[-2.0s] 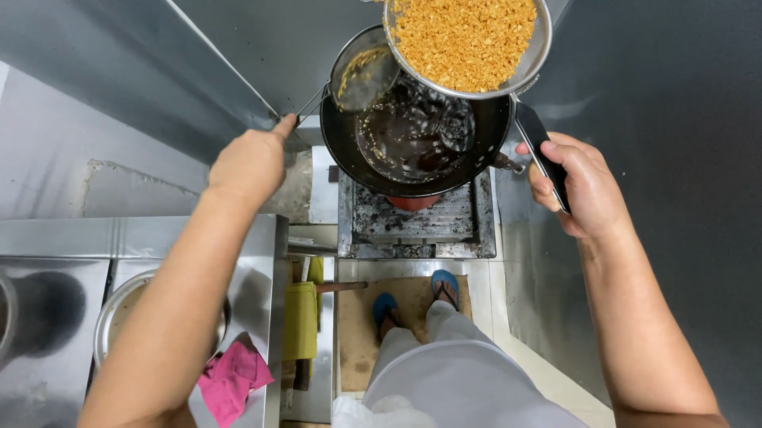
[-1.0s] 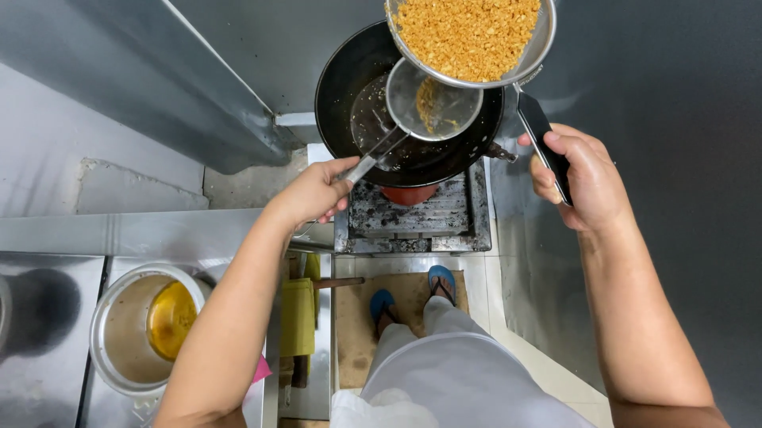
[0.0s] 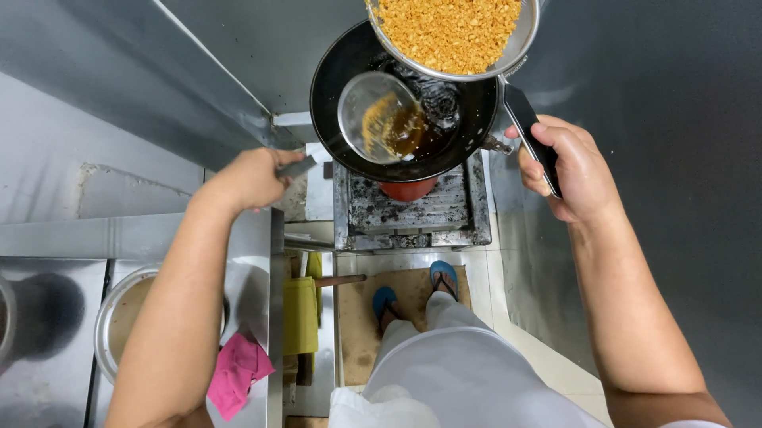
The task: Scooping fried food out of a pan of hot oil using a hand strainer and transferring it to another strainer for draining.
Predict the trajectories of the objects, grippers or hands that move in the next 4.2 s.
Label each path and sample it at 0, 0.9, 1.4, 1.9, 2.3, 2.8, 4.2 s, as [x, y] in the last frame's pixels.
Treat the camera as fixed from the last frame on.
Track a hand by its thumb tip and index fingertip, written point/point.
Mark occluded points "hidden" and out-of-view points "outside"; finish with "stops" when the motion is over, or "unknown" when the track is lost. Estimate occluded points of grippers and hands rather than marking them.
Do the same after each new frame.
small metal mesh skimmer: [381, 117] [371, 46] [356, 61] [424, 98] [374, 76] [333, 36] [430, 68]
large black-handled strainer with fried bits: [451, 21] [449, 12] [444, 7] [446, 7] [452, 26] [454, 75] [405, 94]
left hand: [288, 185]/[306, 163] [298, 170]/[305, 131] [303, 178]/[306, 141] [351, 189]/[355, 170] [322, 205]/[320, 188] [300, 210]/[296, 182] [348, 212]/[358, 182]
right hand: [534, 126]/[512, 130] [535, 110]/[510, 116] [535, 111]/[512, 118] [533, 112]/[508, 119] [511, 137]/[499, 138] [495, 177]/[487, 180] [465, 176]/[456, 182]

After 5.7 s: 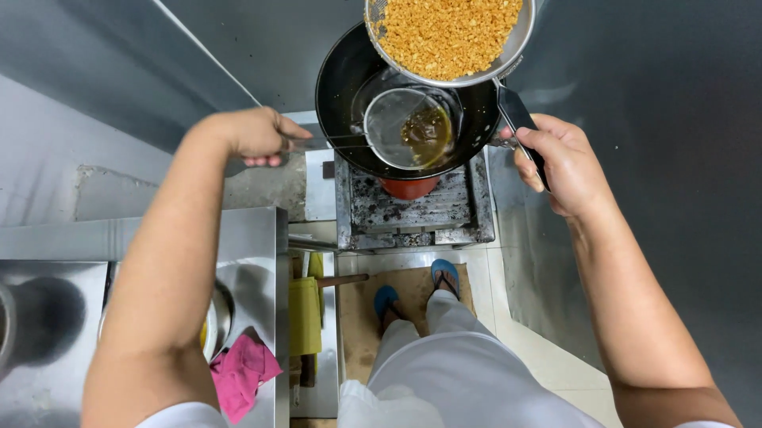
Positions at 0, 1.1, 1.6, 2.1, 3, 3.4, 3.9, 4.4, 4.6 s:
small metal mesh skimmer: [407, 130] [425, 93] [436, 67] [415, 86] [430, 103] [432, 74] [427, 89] [409, 99] [375, 44]
large black-handled strainer with fried bits: [449, 26] [467, 1] [470, 1] [469, 3] [475, 12] [470, 14] [468, 25] [458, 27] [456, 18]
left hand: [290, 150]/[305, 140] [339, 146]/[346, 134] [339, 127]/[345, 113] [332, 143]/[340, 129] [339, 159]/[350, 141] [339, 141]/[352, 120] [331, 158]/[345, 134] [302, 170]/[321, 144] [264, 151]/[295, 102]
right hand: [520, 130]/[507, 134] [551, 94]/[530, 100] [555, 96]/[533, 103] [558, 100]/[535, 107] [564, 104]/[534, 118] [557, 109]/[530, 123] [556, 115]/[528, 127] [550, 118]/[522, 131] [548, 115]/[519, 127]

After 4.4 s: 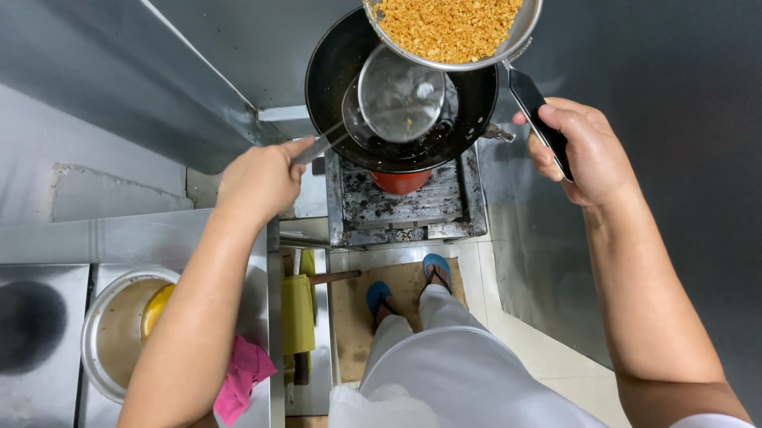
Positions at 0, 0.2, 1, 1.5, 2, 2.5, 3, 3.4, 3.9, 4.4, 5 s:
small metal mesh skimmer: [401, 93] [365, 36] [420, 95] [408, 57] [354, 30] [367, 107] [432, 101] [395, 52] [352, 67] [429, 106] [370, 41]
left hand: [292, 166]/[311, 140] [252, 147]/[284, 96] [331, 164]/[344, 146] [308, 140]/[327, 109] [236, 102]/[272, 61] [237, 123]/[273, 112] [325, 161]/[339, 145] [288, 117]/[305, 89] [233, 126]/[257, 102] [329, 167]/[340, 151] [279, 125]/[289, 95]

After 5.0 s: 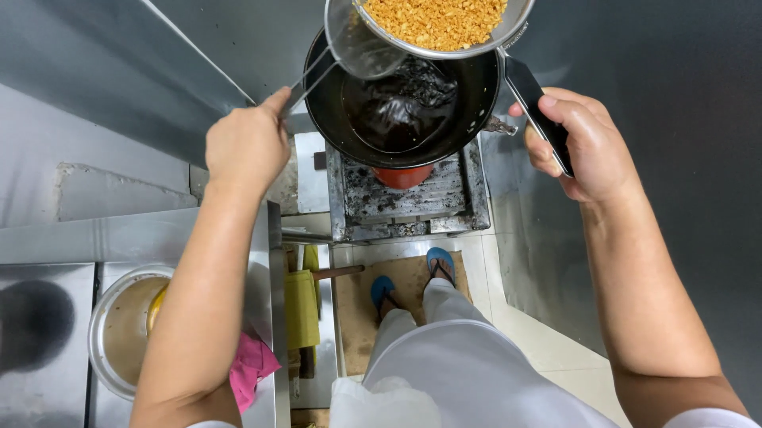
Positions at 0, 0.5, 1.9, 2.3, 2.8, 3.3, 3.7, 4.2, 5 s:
small metal mesh skimmer: [367, 33] [350, 85] [400, 81] [354, 43] [369, 94] [434, 78] [370, 40] [352, 82] [414, 59]
left hand: [276, 121]/[285, 90] [226, 151]/[260, 122] [312, 158]/[325, 131] [254, 157]/[281, 104] [246, 148]/[273, 129] [333, 150]/[346, 134] [261, 110]/[281, 83] [226, 113]/[250, 96] [306, 134]/[322, 114]

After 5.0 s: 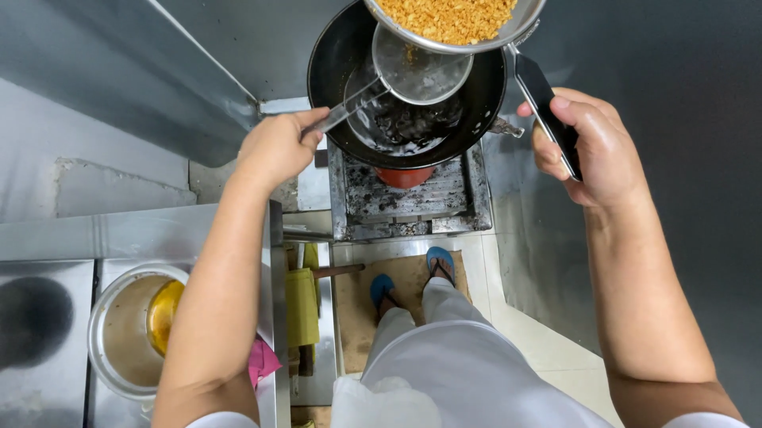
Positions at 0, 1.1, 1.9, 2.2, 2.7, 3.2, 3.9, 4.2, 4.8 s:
small metal mesh skimmer: [421, 59] [424, 112] [352, 35] [360, 81] [434, 95] [398, 36] [411, 80] [443, 96] [362, 31]
large black-handled strainer with fried bits: [452, 13] [469, 15] [463, 28] [466, 29] [476, 15] [474, 21] [470, 8] [477, 16] [480, 15]
left hand: [312, 133]/[327, 113] [304, 149]/[323, 137] [234, 133]/[267, 81] [237, 129]/[259, 106] [333, 157]/[345, 143] [306, 131]/[313, 101] [329, 169]/[335, 144] [352, 181]/[360, 162] [274, 152]/[293, 100]
right hand: [555, 103]/[523, 115] [572, 105]/[536, 116] [562, 106]/[528, 120] [564, 109]/[532, 122] [578, 109]/[544, 120] [575, 107]/[539, 119] [575, 118]/[540, 130] [580, 118]/[544, 130] [585, 94]/[546, 110]

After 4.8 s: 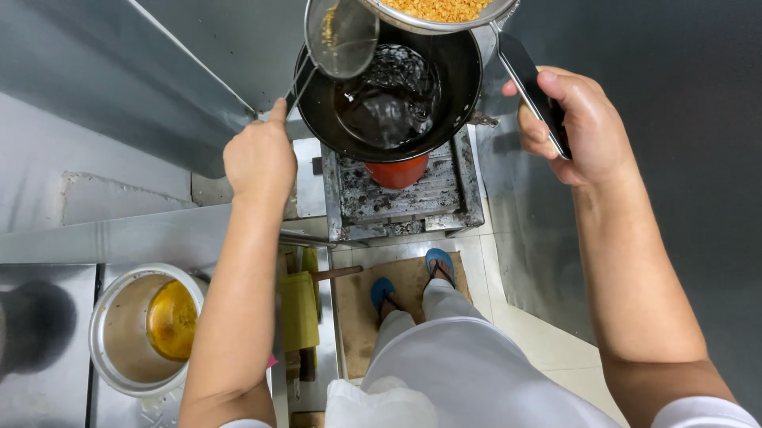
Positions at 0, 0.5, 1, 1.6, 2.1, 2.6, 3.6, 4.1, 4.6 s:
small metal mesh skimmer: [342, 33] [368, 65] [421, 67] [329, 52] [386, 108] [385, 62] [327, 46] [310, 35] [311, 29]
large black-handled strainer with fried bits: [438, 7] [427, 1] [425, 15] [422, 30] [420, 27] [425, 28] [430, 8] stops
left hand: [262, 150]/[280, 101] [303, 153]/[313, 129] [340, 155]/[346, 134] [220, 140]/[251, 96] [284, 155]/[304, 143] [285, 150]/[302, 125] [251, 71]/[270, 74] [224, 56]/[238, 60] [221, 61]/[244, 53]
right hand: [540, 75]/[507, 93] [532, 82]/[501, 99] [529, 86]/[499, 102] [520, 87]/[491, 105] [518, 92]/[489, 110] [520, 92]/[491, 105] [533, 62]/[500, 77] stops

